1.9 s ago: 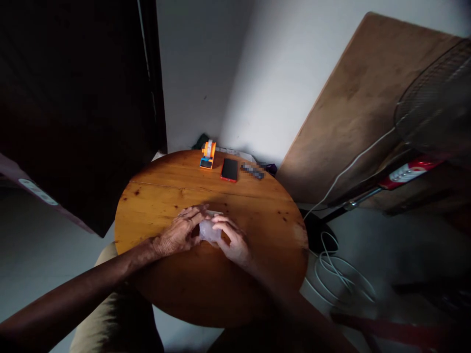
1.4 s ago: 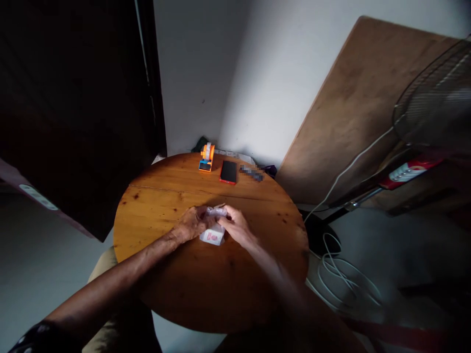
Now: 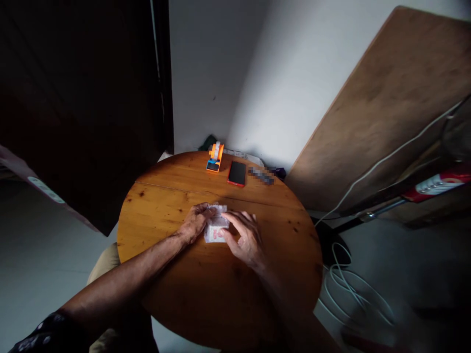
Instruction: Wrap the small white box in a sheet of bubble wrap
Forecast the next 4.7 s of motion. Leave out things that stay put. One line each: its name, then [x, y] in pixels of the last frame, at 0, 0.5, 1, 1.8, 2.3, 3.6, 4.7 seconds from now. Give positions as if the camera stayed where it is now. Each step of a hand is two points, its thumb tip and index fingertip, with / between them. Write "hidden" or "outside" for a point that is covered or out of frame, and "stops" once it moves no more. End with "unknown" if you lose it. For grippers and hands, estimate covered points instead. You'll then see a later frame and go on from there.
small white box with red logo: [216, 233] [216, 235] [217, 232] [218, 232] [218, 229] [214, 227] [216, 222]
left hand: [219, 210]/[216, 212] [223, 209]/[220, 212] [225, 217]/[224, 214] [221, 230]/[222, 212] [221, 228]/[225, 207] [218, 219]/[220, 206] [207, 207]/[206, 194]
right hand: [224, 228]/[219, 215] [224, 231]/[218, 214] [225, 228]/[220, 212] [225, 224]/[228, 205] [222, 202]/[222, 193] [223, 220]/[212, 218] [236, 210]/[231, 202]

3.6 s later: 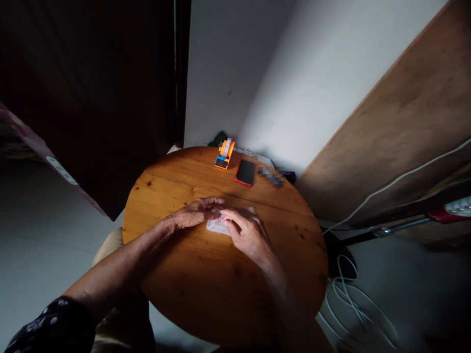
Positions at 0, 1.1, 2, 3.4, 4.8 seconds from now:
left hand: [223, 216]/[227, 203] [214, 203]/[214, 190] [221, 216]/[224, 201] stops
right hand: [228, 218]/[217, 214] [243, 209]/[238, 200] [231, 223]/[227, 215] [231, 214]/[225, 218] [237, 214]/[225, 214]

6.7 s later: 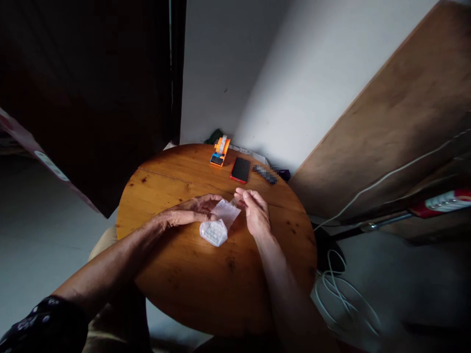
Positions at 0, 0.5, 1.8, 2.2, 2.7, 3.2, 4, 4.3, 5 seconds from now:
small white box with red logo: [214, 231] [214, 231] [214, 231] [214, 231] [214, 231] [214, 231] [214, 231] [214, 231] [218, 215]
sheet of bubble wrap: [219, 224] [218, 222] [219, 212] [218, 207] [218, 206] [216, 206] [209, 224] [213, 213] [212, 217]
left hand: [218, 221]/[225, 202] [217, 213]/[220, 213] [214, 208]/[211, 198] [198, 198]/[200, 195] [200, 199]/[208, 192] [205, 209]/[212, 200] [204, 230]/[210, 232] [208, 214]/[211, 209] [219, 235]/[218, 187]
right hand: [244, 192]/[242, 194] [250, 191]/[250, 195] [236, 203]/[235, 207] [243, 201]/[241, 205] [241, 201]/[238, 199] [234, 205]/[225, 198] [232, 223]/[231, 225] [238, 218]/[235, 210] [220, 221]/[217, 210]

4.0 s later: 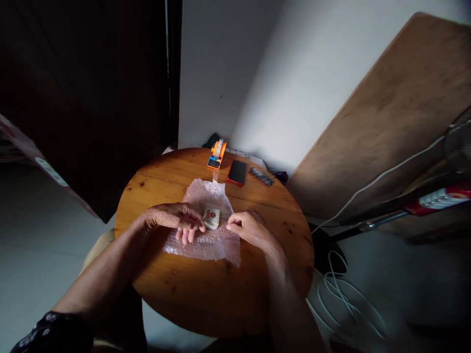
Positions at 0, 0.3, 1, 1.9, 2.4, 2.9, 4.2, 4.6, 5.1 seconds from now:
small white box with red logo: [211, 218] [211, 218] [213, 216] [261, 218] [261, 218] [261, 218] [225, 206] [208, 216] [209, 216]
sheet of bubble wrap: [206, 226] [209, 214] [207, 218] [210, 222] [208, 221] stops
left hand: [200, 231]/[207, 233] [204, 215]/[207, 210] [216, 236]/[214, 189] [214, 251]/[226, 217] [208, 220]/[205, 197] [196, 202]/[196, 193] [199, 194]/[200, 183] [196, 194]/[200, 190] [200, 206]/[209, 203]
right hand: [229, 224]/[228, 226] [235, 220]/[232, 211] [217, 223]/[214, 211] [217, 212]/[216, 204] [221, 213]/[224, 201] [221, 212]/[228, 201] [227, 215]/[225, 200] [211, 226]/[209, 202] [213, 225]/[208, 211]

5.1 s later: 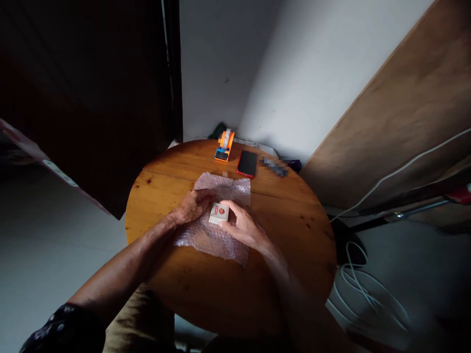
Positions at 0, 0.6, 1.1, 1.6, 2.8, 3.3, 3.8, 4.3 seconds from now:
sheet of bubble wrap: [215, 220] [215, 220] [215, 220] [215, 220] [222, 203] [218, 200] stops
right hand: [223, 222]/[217, 207] [222, 222]/[217, 207] [225, 223]/[216, 205] [225, 223]/[216, 206] [229, 210]/[221, 207] [227, 214]/[229, 216] [226, 213]/[228, 214] [229, 209]/[229, 207]

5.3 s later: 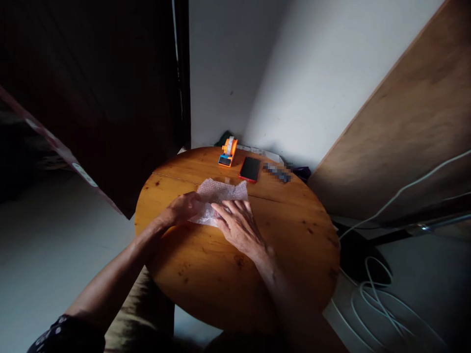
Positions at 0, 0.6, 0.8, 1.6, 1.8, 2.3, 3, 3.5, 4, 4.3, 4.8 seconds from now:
sheet of bubble wrap: [218, 202] [218, 201] [219, 200] [229, 201] [229, 203] [232, 208] [230, 207] [225, 202] stops
left hand: [194, 209]/[201, 200] [196, 211]/[188, 214] [201, 209]/[193, 212] [216, 216]/[219, 217] [218, 215]/[221, 215] [217, 218]/[224, 214] [221, 218]/[226, 214] [220, 218]/[225, 213] [213, 209]/[216, 205] [220, 212]/[219, 211] [220, 214]/[227, 207]
right hand: [217, 218]/[211, 209] [212, 219]/[210, 214] [213, 218]/[210, 215] [227, 220]/[220, 200] [234, 212]/[227, 203] [247, 201]/[249, 201] [237, 210]/[245, 196] [226, 207]/[231, 194] [220, 219]/[220, 195] [221, 221]/[219, 195] [235, 205]/[231, 193]

